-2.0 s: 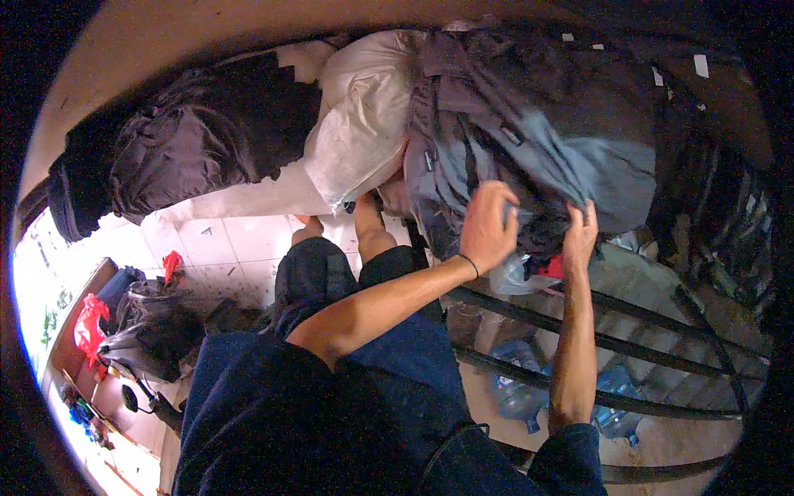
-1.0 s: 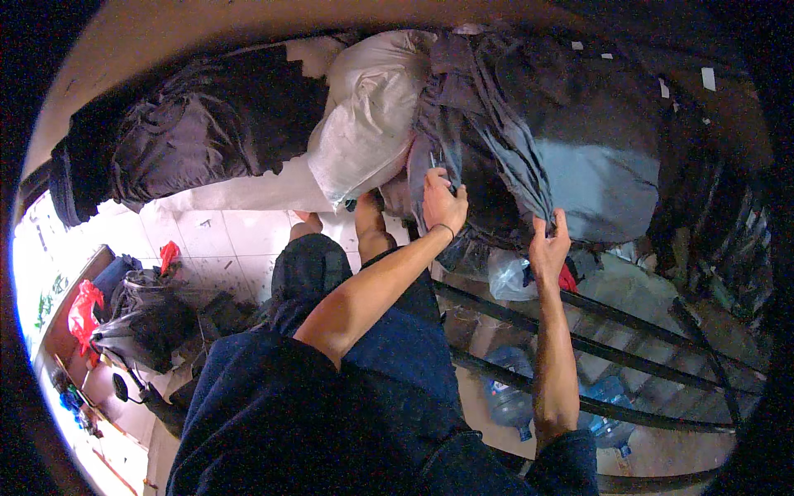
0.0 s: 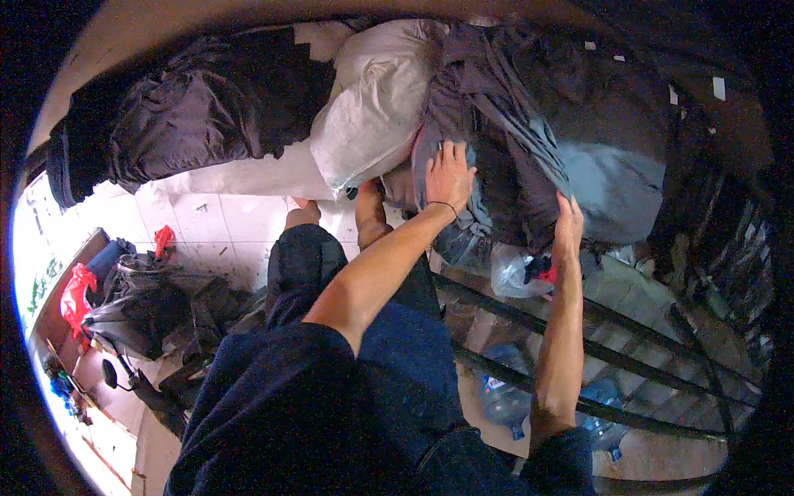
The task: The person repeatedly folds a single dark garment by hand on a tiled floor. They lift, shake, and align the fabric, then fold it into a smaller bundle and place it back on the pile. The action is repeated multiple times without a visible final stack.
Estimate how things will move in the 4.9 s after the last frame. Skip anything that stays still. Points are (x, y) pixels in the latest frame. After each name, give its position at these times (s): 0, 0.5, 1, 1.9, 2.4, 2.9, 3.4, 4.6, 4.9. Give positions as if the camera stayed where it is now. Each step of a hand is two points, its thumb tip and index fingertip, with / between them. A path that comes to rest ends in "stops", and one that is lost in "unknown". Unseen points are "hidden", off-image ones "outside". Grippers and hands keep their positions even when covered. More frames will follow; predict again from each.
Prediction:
bundle of grey garments: (573, 139) (569, 143) (562, 144) (560, 132) (558, 137) (547, 185) (526, 161) (513, 139) (545, 113)
left hand: (475, 172)/(465, 150) (542, 188)/(522, 165) (482, 188)/(469, 186) (456, 198)/(441, 191) (540, 184)/(525, 176) (448, 113)/(452, 113) (491, 78)/(487, 78) (513, 83)/(478, 71) (514, 182)/(526, 145)
right hand: (559, 194)/(559, 187) (527, 204)/(549, 195) (510, 220)/(529, 201) (602, 185)/(599, 181) (541, 214)/(576, 203) (475, 302)/(490, 271) (568, 279)/(591, 240) (550, 264)/(568, 234) (572, 201)/(598, 196)

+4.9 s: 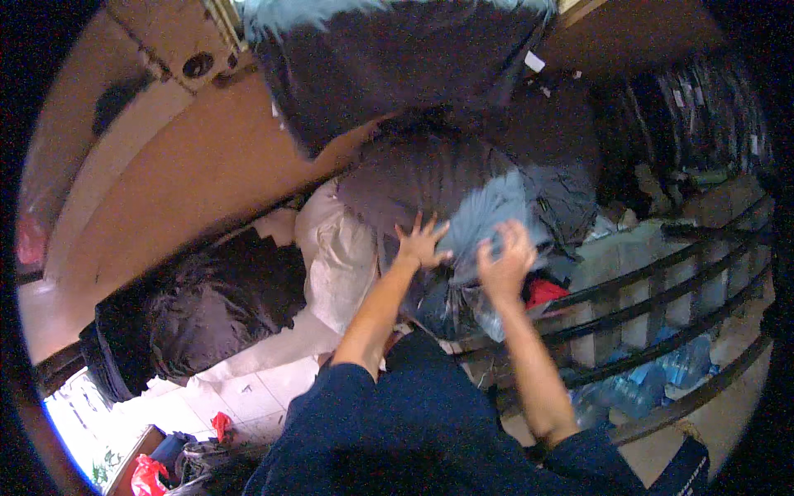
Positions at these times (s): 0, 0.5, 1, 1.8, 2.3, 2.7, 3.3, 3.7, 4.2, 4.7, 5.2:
bundle of grey garments: (440, 198) (454, 206) (411, 217) (174, 352) (204, 325) (200, 331) (209, 318) stops
bundle of grey garments: hidden hidden hidden hidden hidden hidden (515, 151) (515, 151) (510, 156) (528, 170) (522, 166)
left hand: (453, 258)/(447, 226) (378, 195)/(368, 194) (339, 230)/(338, 227) (141, 412)/(140, 397) (192, 388)/(196, 391) (160, 344)/(147, 339) (170, 354)/(156, 353) (345, 287)/(341, 265) (481, 186)/(512, 162) (504, 143)/(513, 128) (495, 170)/(517, 142)
right hand: (486, 246)/(501, 228) (542, 272)/(546, 267) (488, 254)/(476, 256) (256, 370)/(251, 335) (308, 324)/(315, 318) (215, 293)/(213, 269) (349, 342)/(351, 324) (516, 241)/(538, 228) (550, 211)/(555, 199) (537, 217)/(560, 188) (547, 207)/(558, 190)

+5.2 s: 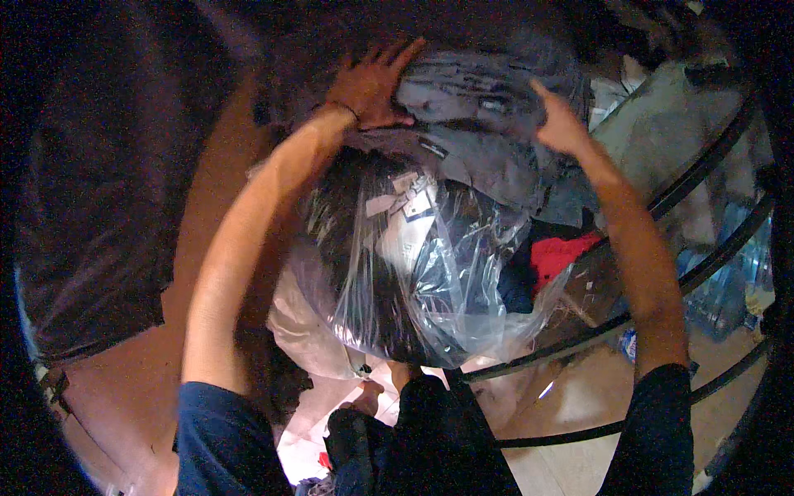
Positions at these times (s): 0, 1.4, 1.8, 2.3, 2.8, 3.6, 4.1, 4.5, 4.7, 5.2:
bundle of grey garments: (459, 74) (408, 201) (410, 199) (412, 199) (418, 186) (400, 220) (411, 199) (408, 203) (422, 178) (436, 180)
left hand: (404, 116)/(413, 53) (388, 330)/(377, 328) (414, 321)/(403, 313) (416, 314)/(400, 308) (446, 317)/(428, 314) (404, 352)/(409, 351) (407, 324)/(396, 322) (421, 325)/(412, 323) (398, 323)/(372, 316) (399, 321)/(388, 322)
right hand: (522, 122)/(529, 87) (415, 312)/(421, 306) (430, 272)/(440, 267) (452, 275)/(453, 257) (463, 292)/(465, 267) (449, 341)/(441, 309) (455, 322)/(459, 302) (458, 327)/(461, 301) (475, 267)/(481, 255) (447, 294)/(452, 272)

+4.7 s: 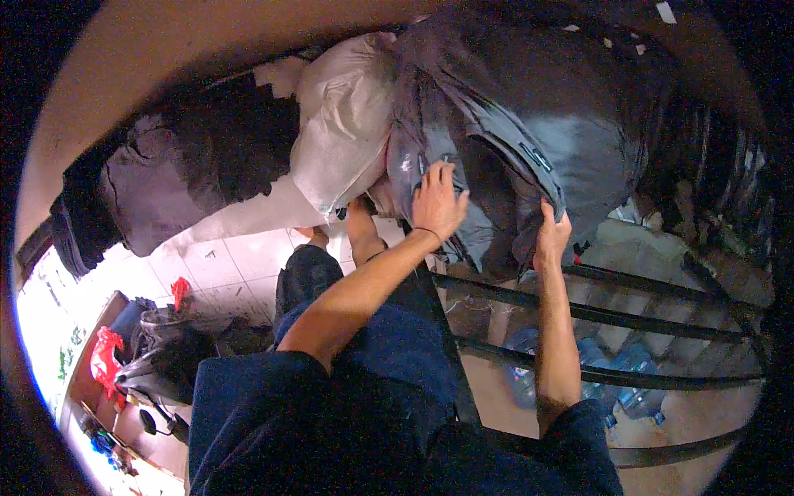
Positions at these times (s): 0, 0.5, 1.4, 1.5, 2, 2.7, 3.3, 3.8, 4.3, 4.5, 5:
left hand: (468, 189)/(455, 169) (450, 192)/(437, 187) (465, 199)/(446, 184) (466, 204)/(448, 189) (467, 193)/(457, 191) (432, 184)/(423, 186) (484, 197)/(471, 191) (457, 201)/(436, 191) (450, 200)/(436, 197) (452, 219)/(436, 213) (484, 227)/(476, 227)
right hand: (546, 199)/(544, 198) (522, 198)/(528, 190) (554, 189)/(548, 185) (557, 189)/(552, 183) (512, 228)/(532, 204) (581, 187)/(586, 181) (585, 207)/(594, 189) (532, 213)/(544, 209) (512, 219)/(520, 211) (509, 217)/(519, 209) (510, 234)/(522, 219)

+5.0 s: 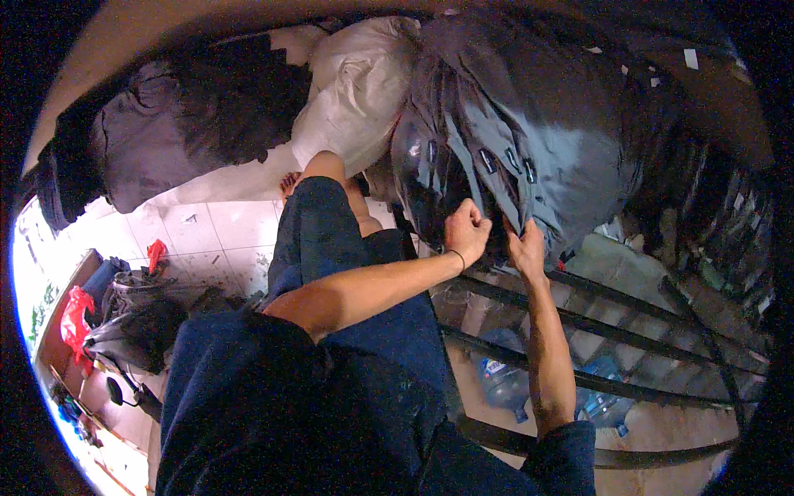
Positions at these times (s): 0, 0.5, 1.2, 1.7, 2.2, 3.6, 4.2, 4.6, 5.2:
bundle of grey garments: (546, 136) (553, 133) (562, 135) (552, 133) (545, 128) (499, 154) (547, 167) (538, 176) (336, 158)
left hand: (482, 222)/(474, 220) (459, 184)/(443, 178) (471, 205)/(454, 185) (472, 205)/(463, 200) (504, 203)/(493, 202) (433, 82)/(416, 59) (537, 119)/(529, 94) (540, 84)/(502, 70) (174, 193)/(194, 180)
right hand: (505, 232)/(517, 219) (553, 210)/(551, 206) (553, 207)/(553, 202) (528, 231)/(533, 218) (503, 239)/(521, 211) (430, 276)/(447, 249) (559, 237)/(576, 235) (564, 290)/(572, 299) (448, 263)/(467, 233)

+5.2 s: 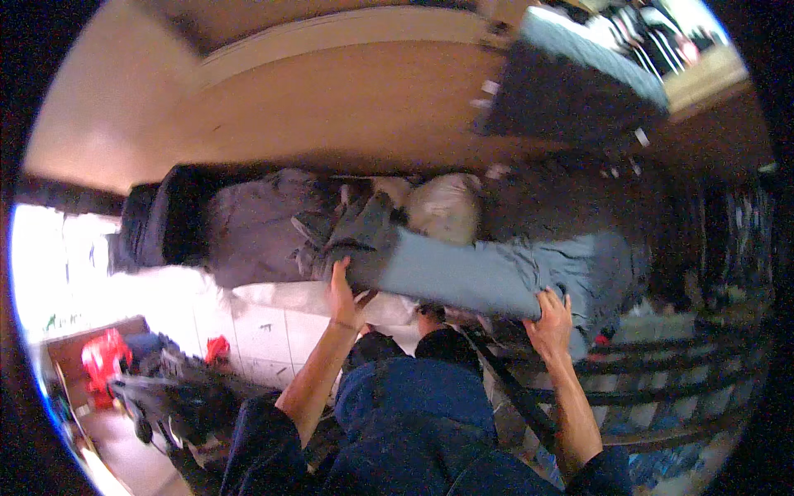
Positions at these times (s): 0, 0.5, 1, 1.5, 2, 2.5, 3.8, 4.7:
bundle of grey garments: (440, 267) (310, 275) (267, 208) (291, 234) stops
bundle of grey garments: (583, 242) (583, 242) (583, 242) (583, 242) (583, 242) (585, 227) (586, 221) (605, 225)
left hand: (342, 257)/(350, 257) (192, 311)/(198, 302) (204, 285)/(207, 283) (319, 376)/(319, 378) (414, 265)/(413, 262) (542, 223)/(527, 231) (517, 203)/(527, 202) (582, 180)/(591, 175)
right hand: (528, 322)/(538, 296) (380, 296)/(361, 253) (334, 278)/(309, 253) (488, 352)/(492, 346) (541, 274)/(549, 268) (563, 267)/(568, 267) (574, 293)/(572, 276) (631, 287)/(633, 283)

